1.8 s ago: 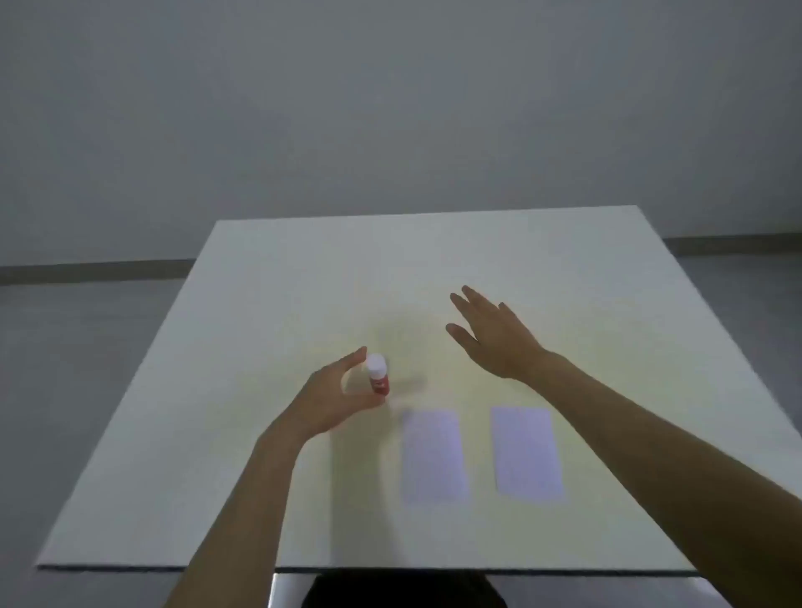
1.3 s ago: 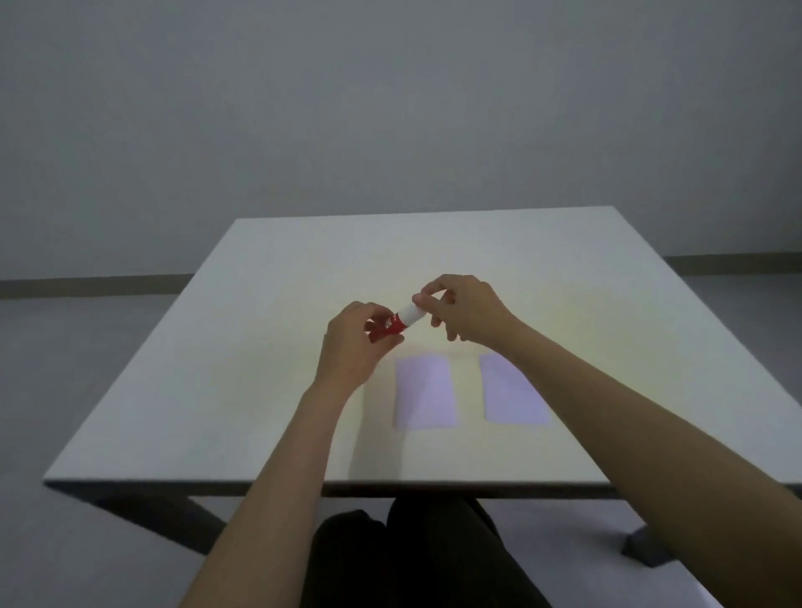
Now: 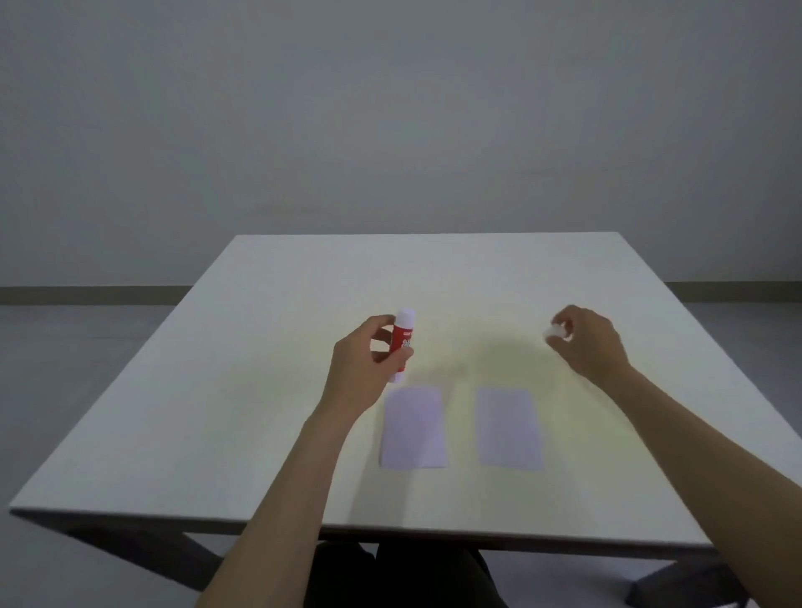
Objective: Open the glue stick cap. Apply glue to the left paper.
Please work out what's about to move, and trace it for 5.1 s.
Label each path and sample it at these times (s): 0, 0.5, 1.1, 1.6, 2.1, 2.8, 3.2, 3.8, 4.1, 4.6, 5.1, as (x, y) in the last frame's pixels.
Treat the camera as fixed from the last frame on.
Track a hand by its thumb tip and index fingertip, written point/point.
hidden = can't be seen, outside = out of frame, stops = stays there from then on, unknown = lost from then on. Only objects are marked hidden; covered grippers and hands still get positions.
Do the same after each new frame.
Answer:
red and white glue stick: (401, 343) (410, 337) (451, 326) (442, 320) (432, 390) (431, 412) (446, 399) (464, 444) (473, 393) (479, 361) (437, 396)
left hand: (407, 348)/(406, 329) (416, 329)/(407, 331) (459, 320)/(456, 314) (446, 330)/(445, 309) (397, 456)/(394, 382) (395, 458)/(394, 381) stops
right hand: (552, 335)/(555, 328) (484, 343)/(510, 295) (469, 331)/(474, 368) (465, 334)/(460, 349) (443, 386)/(427, 377) (442, 412)/(422, 404) (457, 398)/(438, 389) (477, 443)/(451, 439) (484, 390)/(467, 384) (492, 357)/(477, 353) (445, 389)/(432, 387)

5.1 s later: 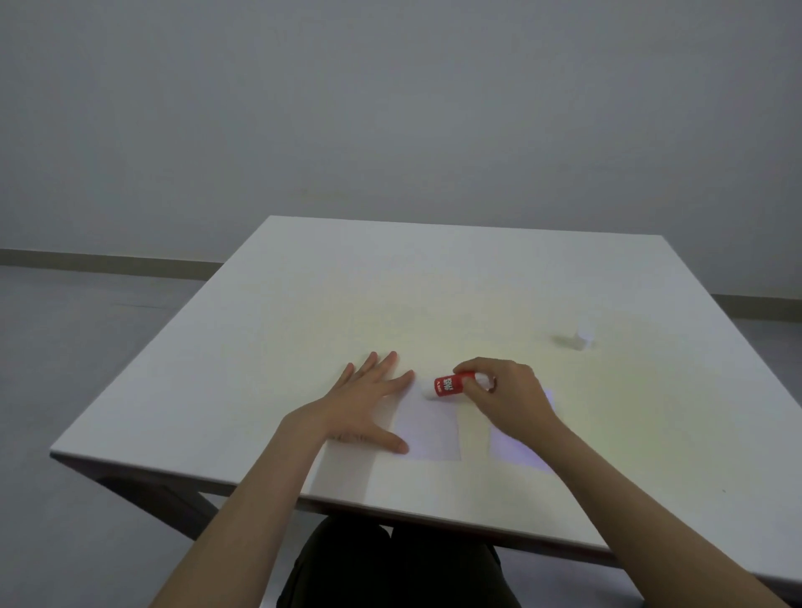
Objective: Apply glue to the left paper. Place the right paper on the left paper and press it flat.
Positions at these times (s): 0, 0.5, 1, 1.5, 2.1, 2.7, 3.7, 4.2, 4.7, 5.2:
red and white glue stick: (456, 384) (471, 367) (424, 347) (376, 297) (373, 315) stops
pale lavender paper sheet: (427, 420) (427, 420) (427, 420) (427, 420) (427, 420) (420, 417) (515, 341) (542, 397) (532, 413) (530, 418)
left hand: (407, 445)/(410, 366) (411, 432)/(416, 360) (430, 342)/(439, 337) (378, 296)/(382, 311) (375, 316)/(379, 327) (382, 319)/(348, 299) (488, 359)/(495, 366) (512, 393)/(504, 395) (505, 406)/(497, 410) (503, 413)/(496, 414)
right hand: (465, 378)/(452, 374) (483, 371)/(460, 368) (436, 362)/(424, 347) (481, 390)/(471, 375) (430, 434)/(425, 402) (462, 480)/(458, 478) (565, 352)/(552, 371) (570, 401)/(570, 418) (557, 422)/(565, 433) (556, 427)/(566, 438)

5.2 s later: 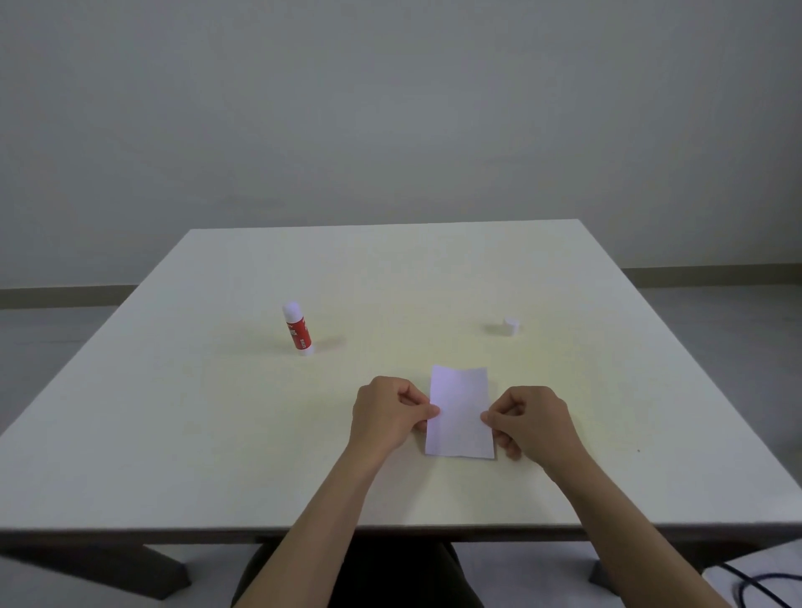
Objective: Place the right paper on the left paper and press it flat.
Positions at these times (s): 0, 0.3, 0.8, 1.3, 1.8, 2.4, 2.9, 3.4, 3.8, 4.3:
pale lavender paper sheet: (460, 412) (458, 415) (457, 420) (399, 417) stops
left hand: (436, 411)/(429, 413) (437, 416)/(429, 415) (439, 428)/(442, 384) (391, 434)/(392, 370) (395, 446)/(392, 369) stops
right hand: (487, 417)/(496, 426) (492, 422)/(499, 426) (476, 413)/(480, 399) (421, 404)/(416, 389) (413, 400)/(398, 366) (430, 493)/(424, 447) (434, 485)/(431, 450) (430, 412)/(420, 368) (442, 463)/(432, 424) (422, 399)/(412, 358)

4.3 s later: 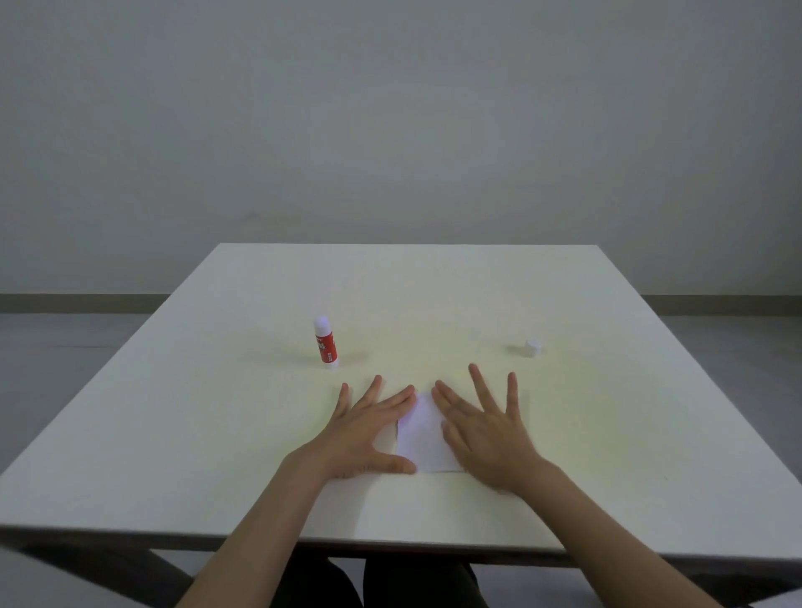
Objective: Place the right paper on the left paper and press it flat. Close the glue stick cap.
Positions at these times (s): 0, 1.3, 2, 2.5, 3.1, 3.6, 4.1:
red and white glue stick: (326, 342) (326, 342) (371, 343) (412, 361) (430, 359) (426, 352) (418, 353)
left hand: (418, 464)/(414, 387) (384, 388)/(383, 360) (375, 340)/(384, 343) (418, 362)/(426, 353) (438, 350)/(446, 343) (448, 344)/(430, 342) (424, 349)/(435, 349)
right hand: (446, 416)/(436, 375) (446, 428)/(441, 391) (455, 400)/(443, 371) (413, 398)/(407, 405) (439, 382)/(402, 396) (415, 372)/(438, 380) (392, 391)/(410, 375)

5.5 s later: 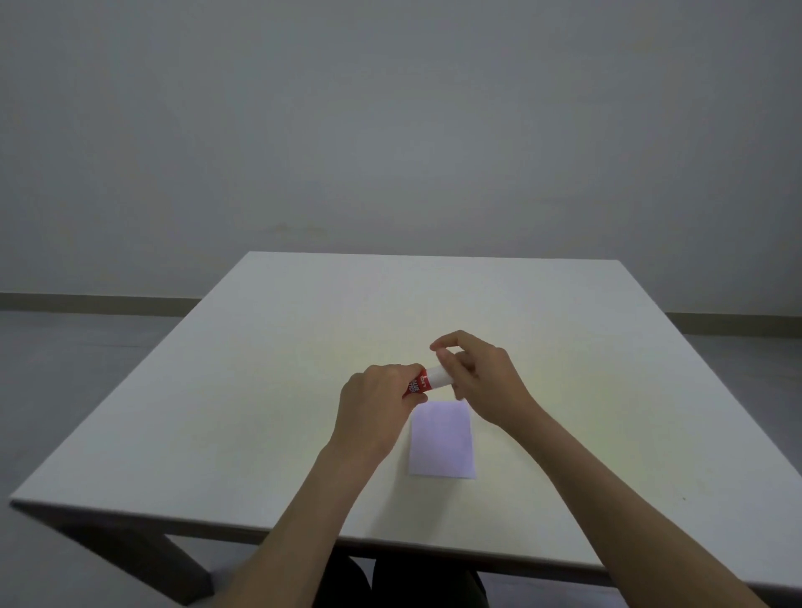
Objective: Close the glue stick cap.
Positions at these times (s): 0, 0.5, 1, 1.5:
red and white glue stick: (417, 384) (408, 379) (379, 356) (377, 357)
small white glue cap: (441, 375) (430, 365) (383, 336) (375, 341)
left hand: (423, 382)/(418, 380) (420, 381)/(415, 371) (390, 358)/(378, 359) (387, 359)/(374, 361)
right hand: (439, 352)/(433, 353) (422, 360)/(433, 363) (462, 338)/(461, 383) (475, 348)/(470, 393)

